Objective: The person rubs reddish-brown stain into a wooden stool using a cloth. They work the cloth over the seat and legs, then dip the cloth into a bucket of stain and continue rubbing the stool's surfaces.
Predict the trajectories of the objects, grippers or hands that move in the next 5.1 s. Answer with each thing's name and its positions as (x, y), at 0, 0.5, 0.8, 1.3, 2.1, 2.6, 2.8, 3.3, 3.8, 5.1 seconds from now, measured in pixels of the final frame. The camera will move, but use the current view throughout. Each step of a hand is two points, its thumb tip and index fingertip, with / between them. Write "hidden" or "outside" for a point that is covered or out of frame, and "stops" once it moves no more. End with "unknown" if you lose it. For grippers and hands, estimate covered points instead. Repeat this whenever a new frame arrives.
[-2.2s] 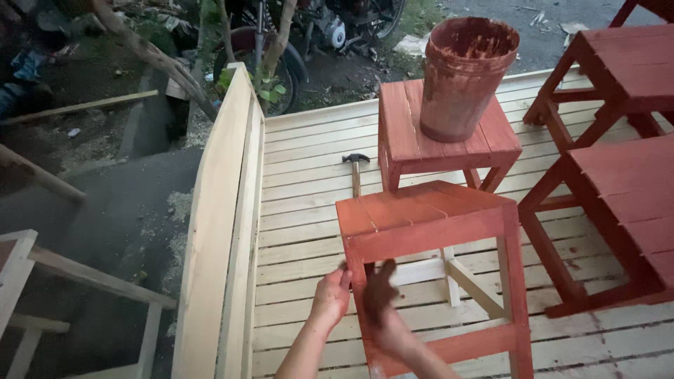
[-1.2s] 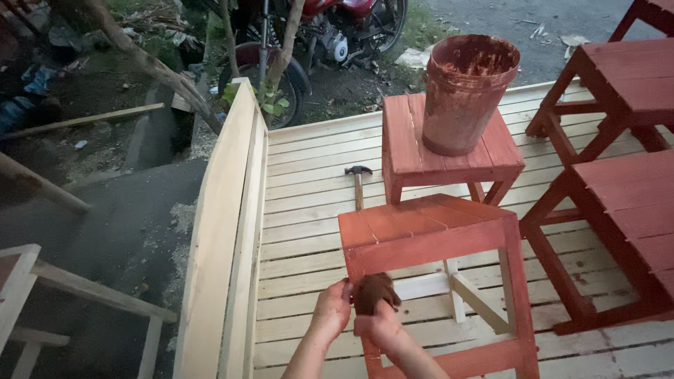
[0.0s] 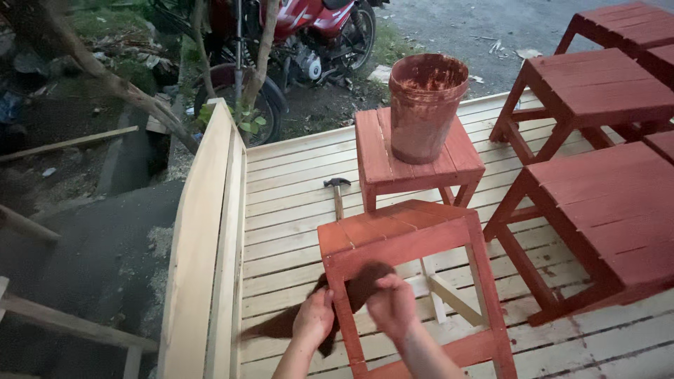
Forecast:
brown stain-soaked cloth: (358, 290) (447, 254) (384, 274) (364, 283) (369, 311) (364, 287) (364, 303) (388, 297) (407, 296) (352, 289)
left hand: (330, 288)/(332, 289) (331, 285)/(334, 289) (332, 281)/(336, 283) (335, 284)/(339, 283) (341, 283)/(345, 286) (345, 281)/(347, 283) (346, 278)/(347, 283) (365, 289)/(366, 295) (398, 275)/(409, 273) (361, 273)/(350, 271)
right hand: (382, 280)/(369, 263) (459, 243)/(452, 231) (389, 268)/(379, 257) (338, 292)/(338, 295) (350, 313)/(353, 310) (347, 294)/(340, 297) (349, 302)/(339, 306) (408, 286)/(386, 276) (431, 290)/(404, 289) (425, 278)/(410, 284)

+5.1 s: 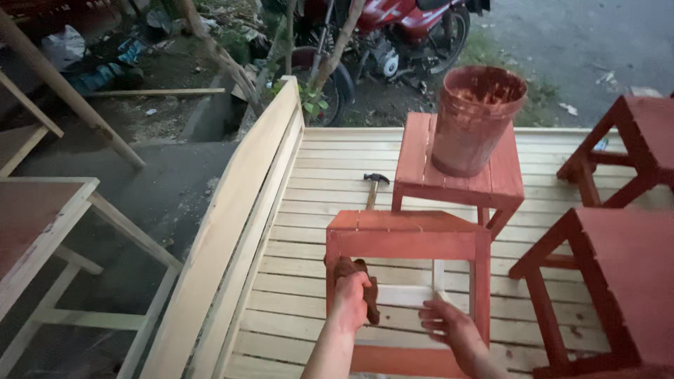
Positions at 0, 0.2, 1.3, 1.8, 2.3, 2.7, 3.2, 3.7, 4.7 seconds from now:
brown stain-soaked cloth: (358, 284) (363, 288) (369, 283) (463, 288) (444, 281) (448, 287) (443, 292) (442, 279) (449, 291)
left hand: (370, 273)/(361, 268) (378, 297)/(379, 284) (401, 282)/(401, 283) (482, 298)/(478, 293) (474, 297)/(467, 288) (484, 292)/(476, 293) (473, 297)/(472, 288) (482, 282)/(471, 272) (480, 310)/(479, 297)
right hand: (435, 299)/(419, 300) (435, 301)/(419, 303) (520, 298)/(504, 292) (548, 308)/(532, 301) (535, 305)/(520, 300) (529, 300)/(512, 296) (531, 304)/(515, 301) (535, 301)/(517, 297) (552, 310)/(535, 304)

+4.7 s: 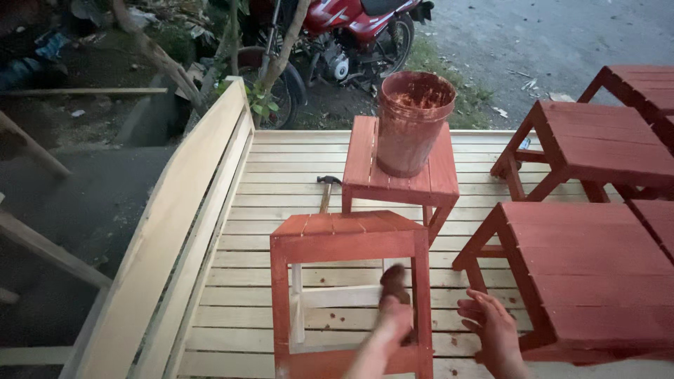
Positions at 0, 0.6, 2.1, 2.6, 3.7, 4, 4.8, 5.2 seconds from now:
brown stain-soaked cloth: (394, 286) (402, 287) (405, 297) (394, 315) (395, 305) (387, 303) (390, 307) (393, 306)
left hand: (422, 302)/(421, 289) (418, 302)/(415, 291) (429, 273)/(427, 279) (425, 320)/(418, 320) (429, 318)/(430, 324) (425, 311)/(423, 312) (417, 321)/(419, 313) (425, 320)/(423, 319)
right hand: (482, 296)/(469, 292) (474, 296)/(460, 294) (484, 316)/(470, 313) (481, 318)/(467, 315) (472, 308)/(458, 306) (458, 305)/(459, 290) (445, 311)/(454, 274) (449, 312)/(457, 276)

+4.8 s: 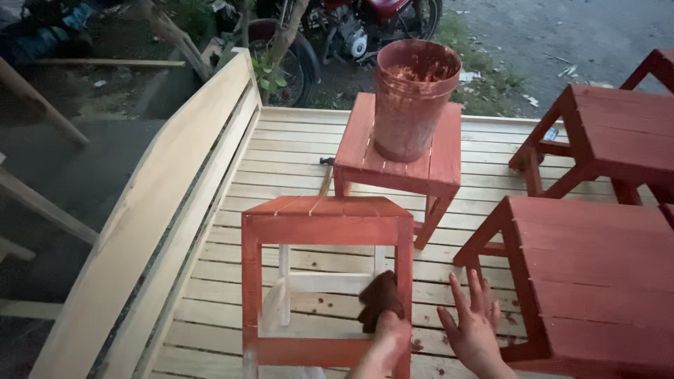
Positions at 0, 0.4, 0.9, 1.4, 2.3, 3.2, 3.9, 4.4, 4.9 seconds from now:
brown stain-soaked cloth: (380, 299) (383, 299) (382, 279) (386, 267) (378, 262) (380, 289) (386, 290) (360, 303) (346, 303)
left hand: (407, 317)/(411, 309) (416, 316)/(415, 316) (410, 285)/(403, 269) (420, 268)/(418, 256) (419, 251)/(418, 245) (414, 289)/(411, 270) (415, 303)/(421, 294) (362, 283)/(370, 278) (328, 298)/(334, 271)
right hand: (438, 310)/(451, 271) (442, 311)/(456, 274) (447, 311)/(463, 275) (460, 323)/(474, 287) (482, 327)/(497, 294) (474, 335)/(491, 303) (448, 322)/(458, 287) (376, 305)/(365, 250) (339, 281)/(335, 274)

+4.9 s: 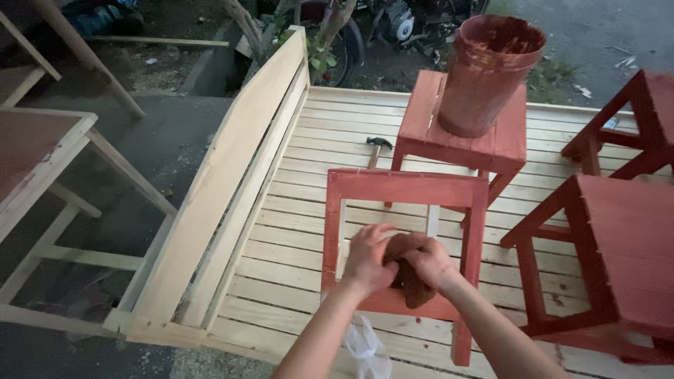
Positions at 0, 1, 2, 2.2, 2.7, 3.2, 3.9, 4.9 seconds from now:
brown stain-soaked cloth: (409, 268) (364, 290) (392, 301) (366, 300) (423, 302) (363, 292) (366, 291) (361, 285)
partly stained wooden stool: (402, 246) (417, 254) stops
left hand: (392, 262)/(399, 238) (317, 263)/(316, 257) (322, 270)/(322, 267) (319, 272)/(321, 269) (322, 271)/(323, 267) stops
right hand: (402, 248)/(396, 242) (367, 321)/(357, 299) (391, 324)/(378, 292) (384, 322)/(365, 291) (416, 314)/(408, 297) (340, 303)/(344, 284) (348, 288)/(355, 270) (361, 304)/(358, 289)

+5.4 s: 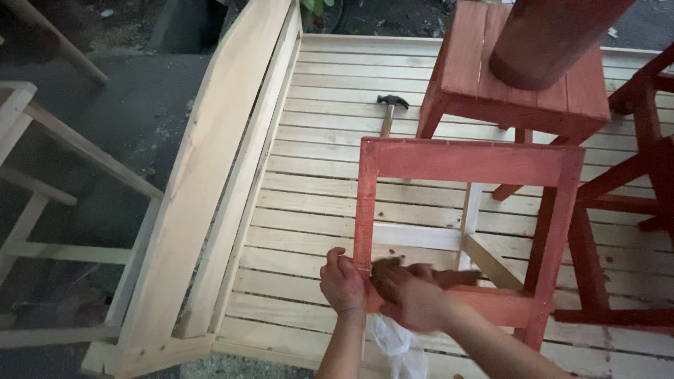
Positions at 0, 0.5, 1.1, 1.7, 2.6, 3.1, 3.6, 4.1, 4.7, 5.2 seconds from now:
brown stain-soaked cloth: (402, 278) (386, 275) (489, 284) (429, 278) (451, 280) (451, 278) (456, 236) (470, 235) (407, 198) (448, 211)
partly stained wooden stool: (461, 234) (455, 234) (456, 232) (443, 235) (460, 231) (459, 231) (448, 233) (453, 237) (443, 242) (436, 232)
left hand: (341, 255)/(341, 249) (336, 255)/(337, 247) (334, 255)/(333, 250) (327, 256)/(329, 253) (337, 238)/(340, 241) (336, 238)/(339, 242) (331, 227)/(329, 229) (473, 268)/(480, 260) (448, 190)/(456, 200) (433, 187)/(438, 177)
right hand: (385, 310)/(379, 281) (378, 313)/(374, 285) (491, 306)/(466, 280) (457, 321)/(440, 288) (427, 283)/(424, 274) (451, 299)/(434, 272) (535, 212)/(500, 213) (525, 218)/(483, 205) (585, 277)/(541, 273) (642, 261)/(594, 254)

